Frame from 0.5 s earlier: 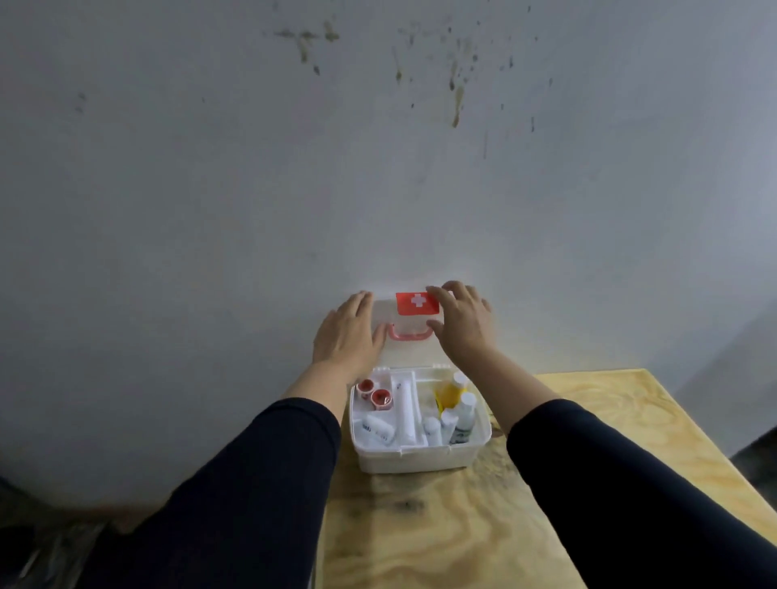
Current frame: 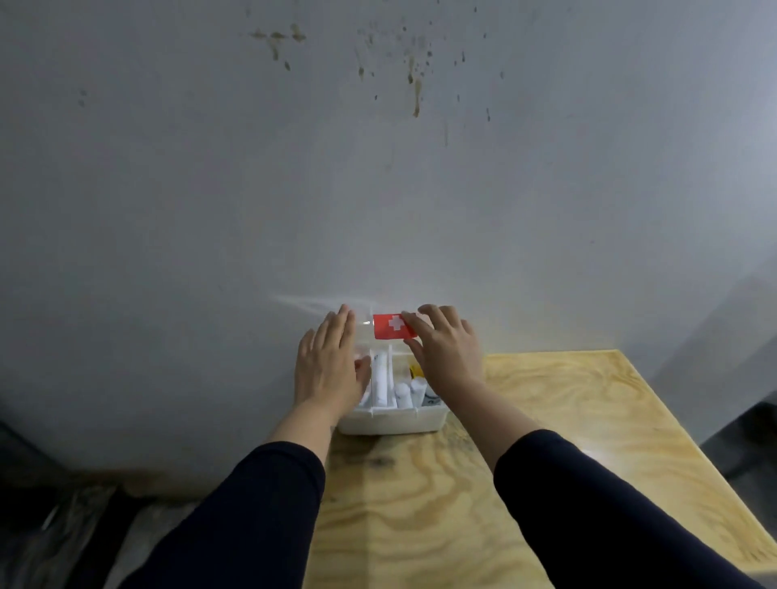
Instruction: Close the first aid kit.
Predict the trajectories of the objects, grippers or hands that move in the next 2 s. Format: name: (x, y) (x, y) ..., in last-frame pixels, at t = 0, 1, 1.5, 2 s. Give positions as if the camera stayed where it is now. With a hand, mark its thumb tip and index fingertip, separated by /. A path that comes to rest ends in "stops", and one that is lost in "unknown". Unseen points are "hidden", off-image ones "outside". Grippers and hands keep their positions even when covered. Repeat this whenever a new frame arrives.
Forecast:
left hand: (370, 348)/(349, 303) (369, 400)/(361, 350) (385, 379)/(373, 333) (385, 383)/(376, 337)
right hand: (410, 347)/(410, 321) (403, 402)/(405, 363) (398, 388)/(401, 343) (399, 393)/(402, 346)

